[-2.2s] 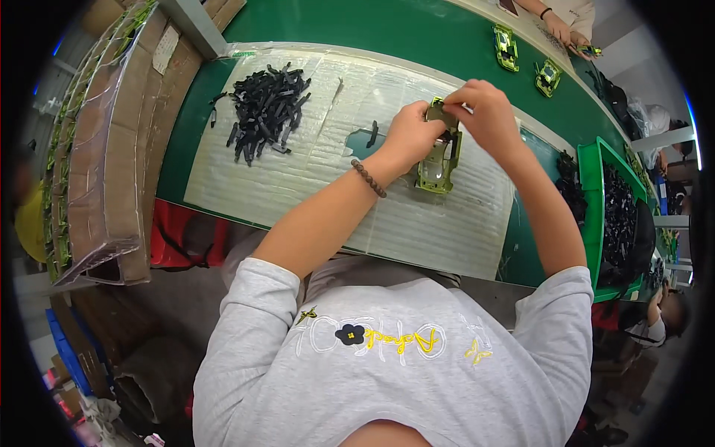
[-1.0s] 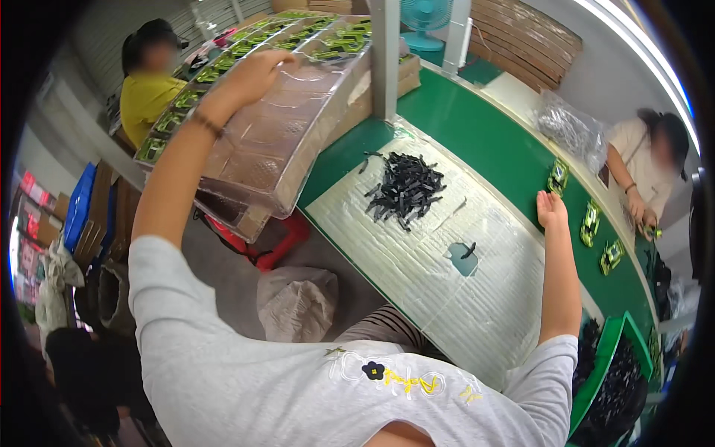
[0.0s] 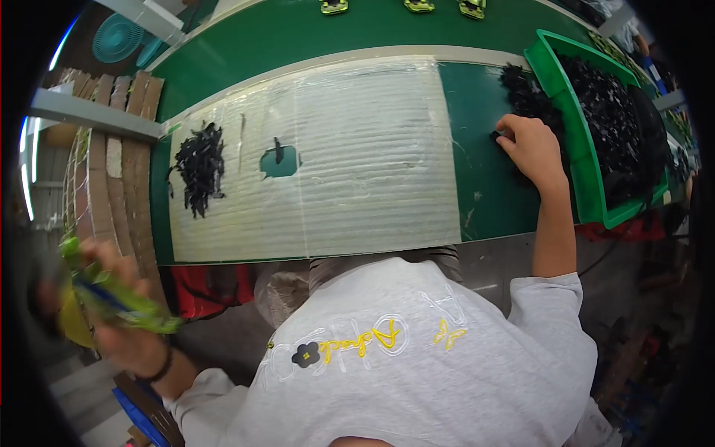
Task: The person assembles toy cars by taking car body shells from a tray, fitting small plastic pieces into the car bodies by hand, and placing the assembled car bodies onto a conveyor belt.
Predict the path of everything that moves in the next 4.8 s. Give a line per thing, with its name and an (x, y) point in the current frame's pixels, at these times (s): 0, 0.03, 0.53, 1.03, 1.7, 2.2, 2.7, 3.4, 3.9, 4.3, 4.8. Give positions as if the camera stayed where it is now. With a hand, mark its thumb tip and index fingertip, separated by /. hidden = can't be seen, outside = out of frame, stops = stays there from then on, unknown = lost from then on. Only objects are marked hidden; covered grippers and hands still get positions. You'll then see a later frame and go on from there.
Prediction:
green toy car shell: (115, 294) (144, 271) (336, 111) (339, 116) (340, 114) (342, 119) (348, 112) (353, 114) (347, 118) (341, 138) (347, 138)
small black plastic block: (495, 135) (488, 132) (422, 123) (424, 109) (434, 86) hidden hidden hidden hidden hidden hidden
small black plastic block: hidden hidden hidden hidden hidden (476, 125) (476, 125) (438, 109) (354, 115) (327, 136) (323, 131)
left hand: (113, 339)/(90, 242) (143, 311)/(124, 216) (314, 93)/(350, 84) (316, 98)/(354, 91) (318, 99)/(351, 92) (328, 106)/(349, 95) (333, 95)/(359, 88) (330, 96)/(362, 85) (307, 85)/(345, 79) (279, 84)/(363, 114) (309, 80)/(360, 130)
right hand: (502, 139)/(504, 130) (495, 135)/(497, 127) (433, 115)/(431, 105) (437, 112)/(427, 102) (443, 94)/(437, 82) unknown

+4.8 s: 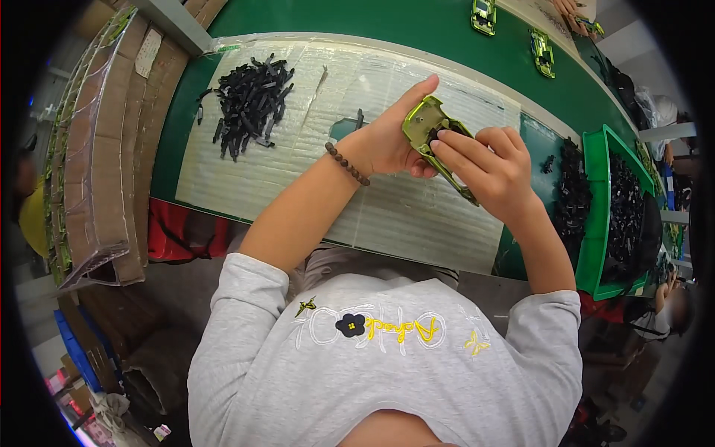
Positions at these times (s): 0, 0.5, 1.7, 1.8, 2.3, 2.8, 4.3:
green toy car shell: (442, 149) (449, 122) (452, 150) (458, 157) (451, 140) (452, 148) (466, 10)
small black plastic block: (435, 135) (447, 104) hidden hidden (456, 125) hidden hidden
thin black plastic strip: (359, 118) (359, 118) hidden hidden (496, 118) (446, 101) hidden
left hand: (426, 73)/(454, 145) (453, 113)/(459, 114) (462, 130)/(453, 102) (461, 128)/(451, 106) (449, 116)/(440, 101) (451, 119)/(444, 107) (139, 218)/(109, 220)
right hand: (454, 164)/(444, 145) (457, 122)/(458, 97) (368, 122)/(360, 122) (375, 122)/(374, 122) (490, 115)/(505, 111) (461, 111)/(446, 99) (469, 18)/(463, 21)

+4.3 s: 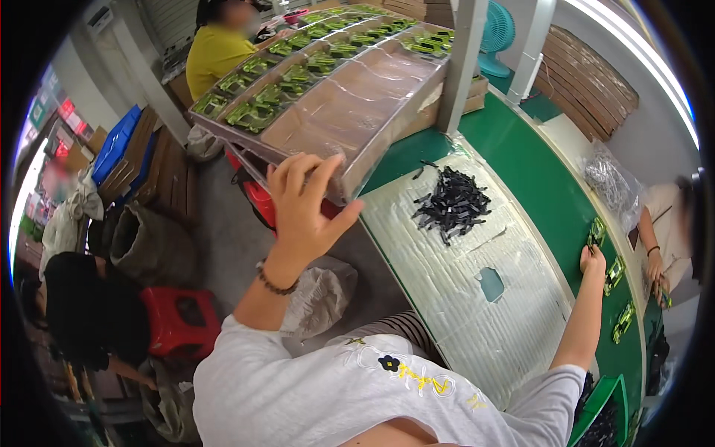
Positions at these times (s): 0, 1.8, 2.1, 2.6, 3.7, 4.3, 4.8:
green toy car shell: (597, 234) (602, 249) stops
green toy car shell: (422, 47) (321, 85) (339, 118) (357, 120) (471, 243) (530, 334) (527, 334)
green toy car shell: (440, 40) (359, 70) (389, 105) (408, 110) hidden (421, 111) (421, 111)
cardboard tray of car shells: (318, 80) (263, 92) (280, 110) (298, 114) (298, 102) stops
small black plastic block: hidden hidden hidden hidden hidden (522, 340) (532, 322)
left hand: (353, 194)/(336, 168) (132, 207)/(141, 192) (126, 205)/(133, 193) (136, 207)/(145, 198) (424, 246)/(457, 246) (549, 298)/(550, 291) (535, 312)/(545, 306)
right hand: (594, 242)/(588, 241) (405, 87)/(393, 73) (431, 146)/(430, 123) (470, 172)/(471, 134) (567, 369)/(573, 368) (526, 352)/(527, 343) (531, 337)/(531, 329)

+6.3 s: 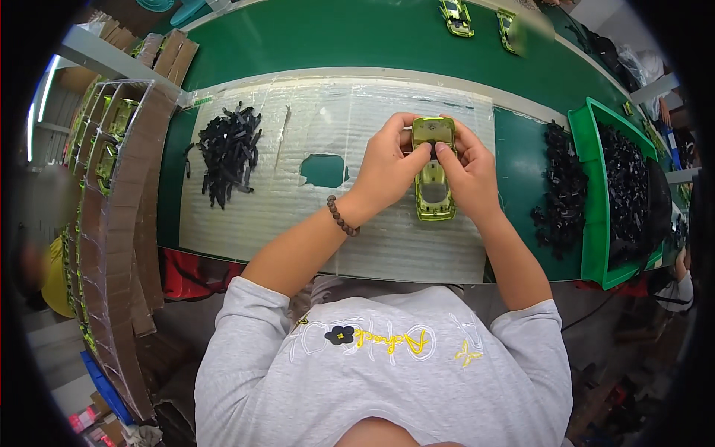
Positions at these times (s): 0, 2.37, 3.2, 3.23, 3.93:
green toy car shell: (433, 168) (422, 162) (409, 159) (408, 159) (413, 164)
small black plastic block: (433, 149) hidden (407, 146) (407, 147) (411, 151)
thin black plastic strip: hidden (291, 128) (452, 160) (452, 162) (404, 116)
left hand: (428, 144)/(425, 125) (418, 122)/(422, 116) (378, 96)/(421, 123) stops
right hand: (439, 145)/(439, 119) (305, 131)/(298, 117) (460, 162)/(454, 154) (460, 160)/(454, 153) (419, 115)/(411, 109)

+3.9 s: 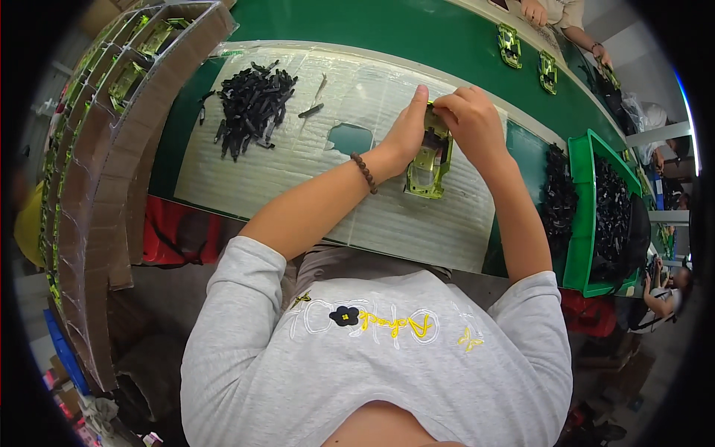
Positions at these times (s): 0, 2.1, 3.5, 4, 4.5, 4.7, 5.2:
green toy car shell: (430, 153) (496, 38) stops
green toy car shell: (126, 85) (85, 44) (429, 121) (437, 132) (442, 132) (438, 135) (444, 143)
small black plastic block: hidden hidden (462, 141) (434, 128) (440, 115) (437, 115) (449, 127)
left hand: (419, 87)/(450, 116) (85, 113)/(93, 104) (409, 87)/(441, 102) (418, 97)/(448, 114) (429, 101)/(450, 108) (424, 102)/(447, 111) (445, 122)/(443, 107)
right hand: (447, 109)/(441, 102) (549, 164)/(546, 158) (462, 152)/(461, 137) (448, 136)/(445, 129) (454, 138)/(448, 125) (451, 135)/(444, 122) (469, 121)/(479, 99)

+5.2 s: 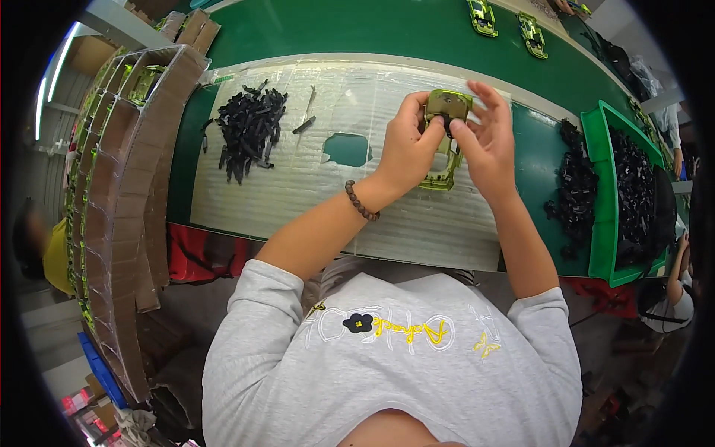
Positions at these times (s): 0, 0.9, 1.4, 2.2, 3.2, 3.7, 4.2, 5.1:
green toy car shell: (444, 140) (439, 136) (445, 122) (433, 135) stops
thin black plastic strip: (304, 125) (304, 125) (304, 119) (480, 134) (465, 112) (426, 95) stops
right hand: (464, 112)/(473, 86) (445, 98)/(449, 78) (328, 124)/(319, 121) (491, 137)/(483, 129) (473, 114)/(467, 107) (441, 94)/(431, 88) (441, 102)/(435, 92) (437, 99)/(433, 94)

